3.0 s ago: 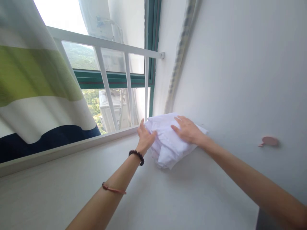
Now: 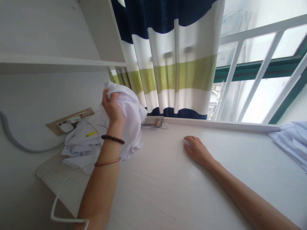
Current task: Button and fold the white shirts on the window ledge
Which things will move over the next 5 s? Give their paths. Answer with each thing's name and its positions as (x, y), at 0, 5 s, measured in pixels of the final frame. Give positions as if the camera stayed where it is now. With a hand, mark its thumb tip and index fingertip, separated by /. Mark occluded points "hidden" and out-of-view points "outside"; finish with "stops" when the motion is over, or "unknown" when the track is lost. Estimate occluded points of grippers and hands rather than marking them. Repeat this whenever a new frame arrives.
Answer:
white long-sleeved shirt: (127, 115) (220, 154)
left hand: (115, 95)/(115, 91) (169, 134)/(165, 138)
right hand: (186, 144)/(183, 138) (227, 144)/(225, 143)

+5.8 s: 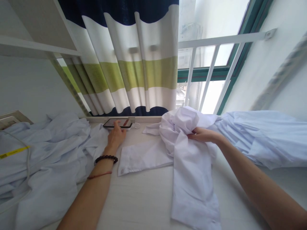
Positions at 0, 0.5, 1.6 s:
white long-sleeved shirt: (182, 147) (185, 138) (173, 139)
left hand: (124, 130)/(120, 121) (157, 150)/(161, 147) (160, 131)/(161, 128)
right hand: (188, 137)/(185, 135) (209, 108)/(204, 110) (189, 122)/(183, 111)

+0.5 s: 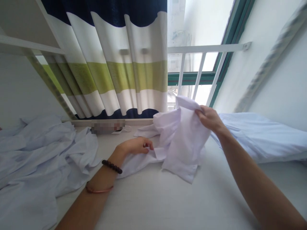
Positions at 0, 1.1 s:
white long-sleeved shirt: (175, 141) (163, 143)
left hand: (147, 154)/(152, 151) (149, 135)/(151, 132)
right hand: (196, 111)/(192, 113) (178, 125)/(173, 115)

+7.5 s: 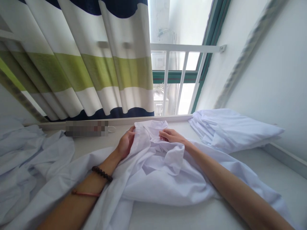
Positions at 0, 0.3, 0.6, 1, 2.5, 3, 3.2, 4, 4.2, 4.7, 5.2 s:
white long-sleeved shirt: (156, 167) (156, 168) (156, 169) (155, 170) (156, 170) (157, 170) (157, 171) stops
left hand: (137, 133)/(142, 123) (139, 136)/(144, 126) (137, 141)/(143, 127) (151, 147)/(153, 144) (152, 139)/(148, 130) (152, 141)/(150, 137) (152, 144)/(149, 136) (154, 144)/(152, 145) (155, 146)/(153, 147) (155, 143)/(152, 143) (156, 145)/(155, 143)
right hand: (158, 133)/(161, 137) (161, 146)/(162, 143) (162, 137)/(159, 137) (157, 144)/(156, 142) (157, 138)/(156, 138) (158, 137)/(159, 137) (160, 137)/(160, 136) (157, 147)/(157, 143) (157, 149)/(158, 145) (158, 145)/(158, 148) (159, 145)/(157, 146)

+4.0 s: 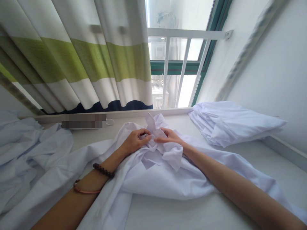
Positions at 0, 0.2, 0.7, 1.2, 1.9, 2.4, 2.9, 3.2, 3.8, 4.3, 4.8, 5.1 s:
left hand: (151, 137)/(150, 137) (152, 138)/(151, 139) (153, 136)/(150, 136) (154, 137)/(153, 136) (152, 138)/(153, 135) (152, 137)/(154, 136) (151, 137)/(151, 137) (152, 138)/(151, 137) (152, 138)/(151, 137) (149, 133)/(149, 133) (152, 135)/(152, 136) (146, 126)/(143, 126)
right hand: (154, 140)/(155, 136) (155, 141)/(156, 137) (155, 137)/(155, 140) (157, 138)/(154, 139) (155, 139)/(154, 142) (155, 139)/(155, 142) (154, 140)/(156, 142) (154, 140)/(154, 139) (154, 140)/(155, 142) (155, 138)/(152, 142) (154, 138)/(155, 138) (156, 130)/(159, 131)

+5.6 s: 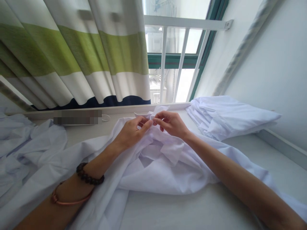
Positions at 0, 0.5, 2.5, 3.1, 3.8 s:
white long-sleeved shirt: (152, 158) (152, 159) (140, 141) (143, 144) (144, 144)
left hand: (150, 120)/(148, 127) (147, 124)/(148, 125) (149, 116)/(147, 121) (147, 133)/(145, 134) (150, 135)/(148, 135)
right hand: (153, 119)/(155, 122) (150, 122)/(155, 126) (149, 121)/(155, 121) (156, 134)/(155, 132) (150, 137)/(151, 135)

